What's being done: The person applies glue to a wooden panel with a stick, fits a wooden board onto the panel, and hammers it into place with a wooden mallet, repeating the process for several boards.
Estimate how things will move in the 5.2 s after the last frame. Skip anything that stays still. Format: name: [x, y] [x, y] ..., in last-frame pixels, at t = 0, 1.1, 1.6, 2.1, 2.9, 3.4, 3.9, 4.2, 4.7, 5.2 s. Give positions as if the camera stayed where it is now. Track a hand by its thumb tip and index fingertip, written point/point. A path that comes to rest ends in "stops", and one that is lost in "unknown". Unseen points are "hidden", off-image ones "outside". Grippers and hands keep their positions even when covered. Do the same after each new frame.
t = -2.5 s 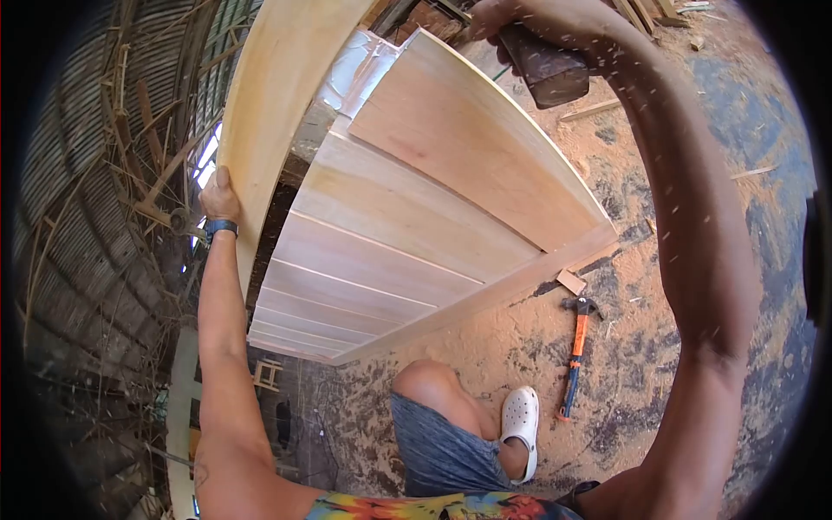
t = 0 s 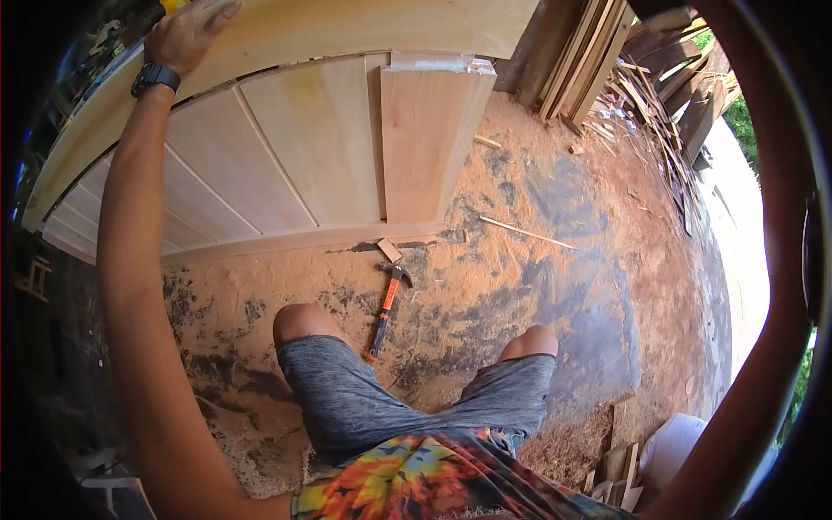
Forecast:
wooden mallet: [666, 16] [662, 42] [668, 21] [684, 26] [490, 228] [456, 257] [426, 249] [414, 251] [331, 215] [323, 165]
long pale wooden board: [254, 32] [228, 57] [202, 75] [204, 76] [216, 53] [238, 33] [364, 24] [380, 26] [363, 31] [356, 29]
left hand: [226, 12]/[206, 4] [234, 36]/[220, 13] [236, 23]/[214, 31] [236, 21]/[213, 31] [244, 9]/[226, 5] outside [347, 60]/outside [354, 64]/outside [352, 64]/outside [345, 64]/outside
right hand: outside outside outside outside [466, 253]/[465, 244] [435, 283]/[438, 276] [420, 288]/[418, 268] [414, 291]/[413, 274] [350, 260]/[358, 229] [343, 181]/[345, 178]

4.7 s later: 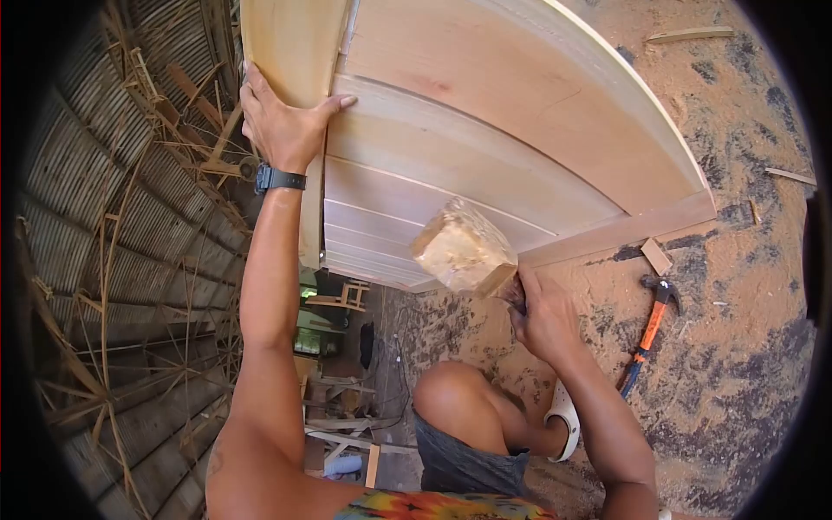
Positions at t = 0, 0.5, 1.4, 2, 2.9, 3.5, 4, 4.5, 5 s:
wooden mallet: [474, 255] [427, 202] outside outside outside outside [246, 221] [251, 242] [258, 252]
long pale wooden board: [296, 84] [298, 86] [252, 180] [275, 194] [296, 206] [288, 247] [298, 254] [297, 264] [307, 268]
left hand: [347, 97]/[245, 63] [348, 101]/[245, 70] [320, 98]/[232, 79] unknown
right hand: [522, 308]/[525, 262] [474, 206]/[476, 200] [296, 85]/[291, 52] unknown

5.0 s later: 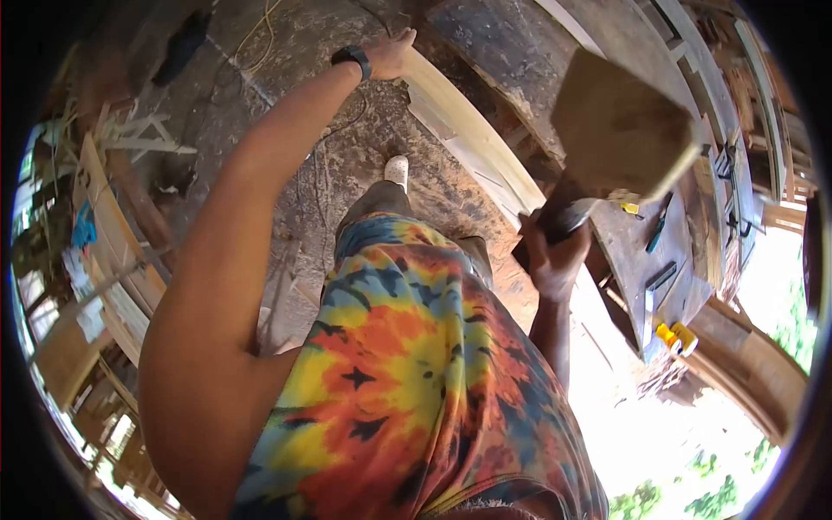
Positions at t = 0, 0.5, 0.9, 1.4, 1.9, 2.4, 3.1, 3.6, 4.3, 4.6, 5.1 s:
wooden mallet: [605, 156] [463, 104] [662, 200] [542, 107] [491, 125] [483, 135] [463, 125] [535, 152] [495, 150] [577, 191] [514, 198]
long pale wooden board: [514, 175] [525, 190] [520, 177] [555, 223] [545, 206] [540, 202] [537, 204] [533, 209] [541, 204] [535, 199] [555, 232]
left hand: [412, 70]/[415, 29] [440, 33]/[431, 23] [447, 36]/[440, 31] [441, 37]/[443, 40] [431, 44]/[429, 46] [425, 54]/[422, 56] [435, 38]/[430, 41] stops
right hand: [525, 220]/[537, 217] [427, 166]/[450, 170] [472, 109]/[498, 118] [439, 132]/[456, 147] [417, 172]/[425, 188] [420, 169]/[430, 184] [415, 165]/[429, 180] [449, 156]/[455, 169] [443, 180]/[458, 195] [469, 192]/[467, 203] [445, 214]/[443, 225]

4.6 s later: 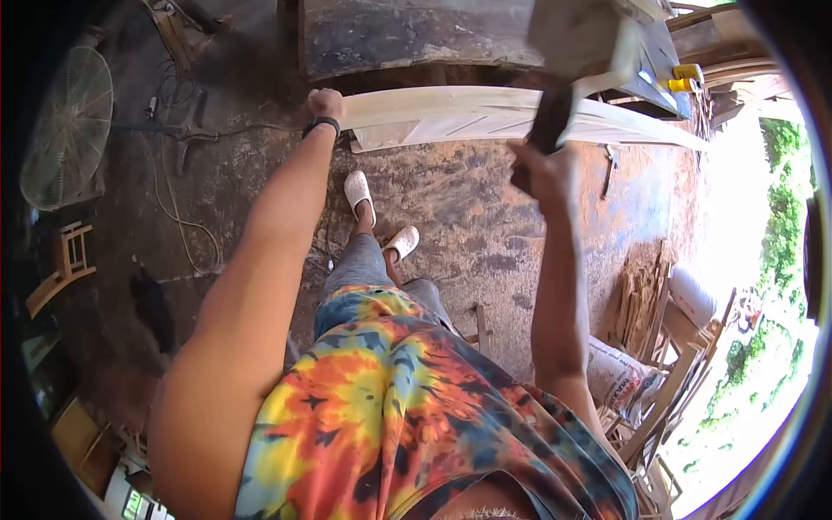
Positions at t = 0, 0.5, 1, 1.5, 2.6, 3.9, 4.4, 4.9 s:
wooden mallet: [572, 65] [519, 115] [612, 99] [723, 104] [445, 111] [633, 126] [633, 129] [757, 154]
long pale wooden board: [526, 101] [560, 107] [526, 102] [531, 102] [541, 106] [535, 115] [619, 120] [644, 131]
left hand: [329, 83]/[325, 88] [325, 84]/[325, 92] [324, 89]/[320, 98] [326, 88]/[320, 100] [324, 96]/[321, 105] [306, 97]/[297, 114] [567, 121]/[579, 93] [607, 128]/[609, 105]
right hand: [514, 142]/[519, 151] [493, 179]/[501, 187] [523, 127]/[534, 133] [634, 96]/[632, 97] [454, 203]/[470, 198] [623, 159]/[629, 165] [622, 171]/[623, 176] [735, 153]/[738, 160]

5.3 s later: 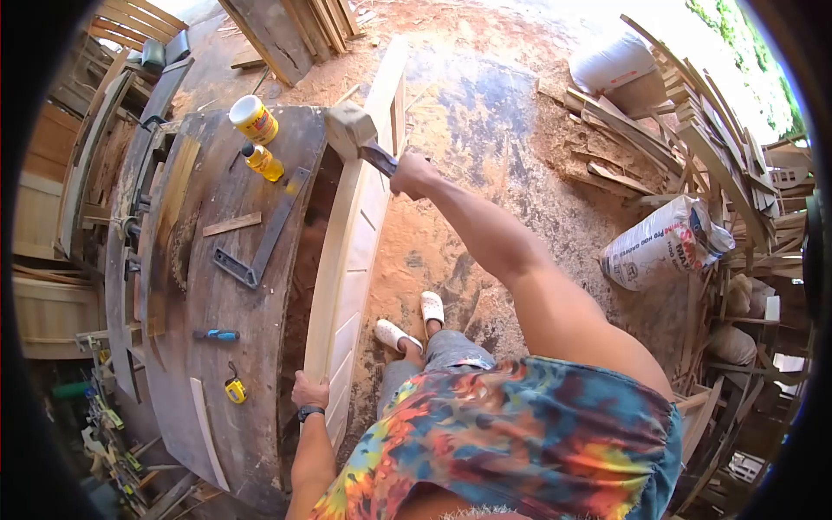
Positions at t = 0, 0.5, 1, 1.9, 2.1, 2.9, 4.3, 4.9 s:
wooden mallet: [361, 140] [397, 3] [373, 43] [389, 29] [401, 25] [412, 334] [312, 507] outside
long pale wooden board: [338, 247] [339, 234] [341, 224] [340, 233] [335, 239] [320, 269] [312, 483] [310, 488]
left hand: [324, 378]/[305, 376] [325, 378]/[306, 376] [325, 379]/[306, 374] [328, 380]/[307, 376] [325, 379]/[305, 376] [314, 383]/[292, 372] [315, 510]/[306, 506] [313, 510]/[303, 506]
right hand: [399, 186]/[405, 181] [383, 12]/[404, 0] [390, 96]/[399, 91] [412, 71]/[422, 66] [398, 41]/[409, 30] [402, 365]/[408, 369] [349, 518]/[352, 510] outside

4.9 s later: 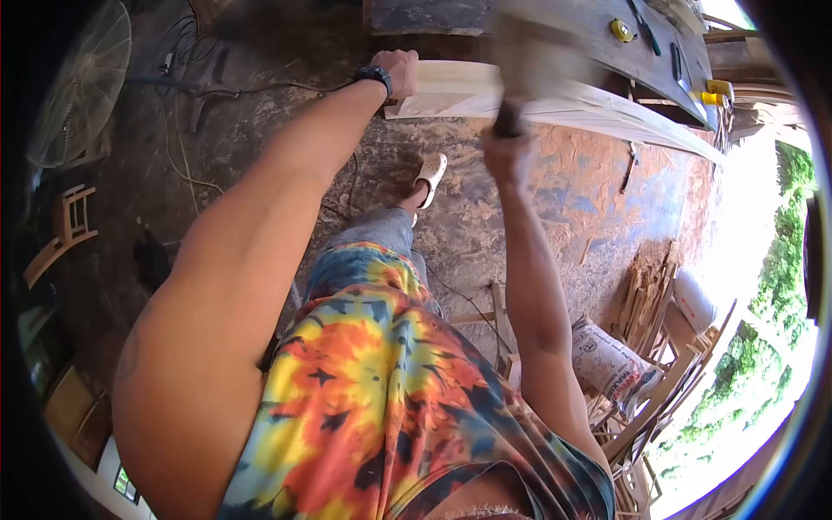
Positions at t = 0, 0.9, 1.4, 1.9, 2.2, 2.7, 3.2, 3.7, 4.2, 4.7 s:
wooden mallet: [530, 68] [546, 89] [791, 174] [628, 94] [791, 206] [689, 147] [786, 217] [729, 175] [779, 207] [733, 186]
long pale wooden board: [578, 95] [592, 99] [586, 96] [584, 102] [624, 106] [659, 126] [679, 137] [686, 142] [682, 142] [678, 140]
slatted wooden door panel: [572, 114] [572, 114] [572, 114] [572, 114] [572, 114] [572, 114] [572, 114] [602, 123] [637, 134] [677, 152]
left hand: [410, 80]/[407, 64] [411, 79]/[409, 61] [412, 84]/[407, 65] [413, 85]/[408, 62] [518, 84]/[548, 61] [621, 113]/[640, 96] [663, 134]/[671, 123] [679, 142]/[681, 131] stops
right hand: [502, 116]/[519, 119] [517, 152]/[527, 158] [690, 110]/[697, 118] [610, 174]/[613, 171] [769, 184]/[769, 192] [671, 184]/[668, 185] [784, 206]/[784, 212] [717, 184]/[717, 189] [775, 195]/[774, 200] [722, 200]/[720, 205]

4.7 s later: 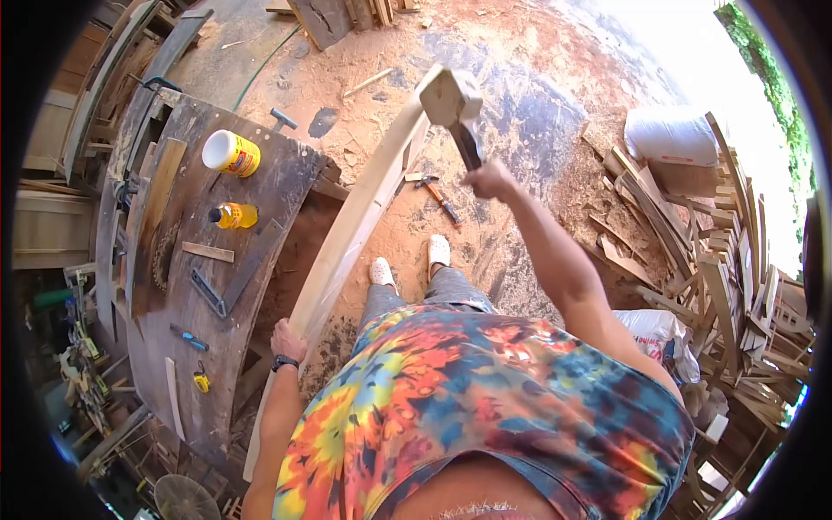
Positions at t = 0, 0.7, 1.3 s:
wooden mallet: [456, 113] [537, 282] [534, 236]
long pale wooden board: [326, 266] [343, 227] [372, 136]
slatted wooden door panel: [346, 269] [371, 224] [347, 222]
left hand: [302, 338]/[286, 322] [360, 211]/[344, 184] [430, 101]/[420, 80]
right hand: [466, 183]/[477, 188] [532, 312]/[528, 312] [548, 277]/[549, 278]

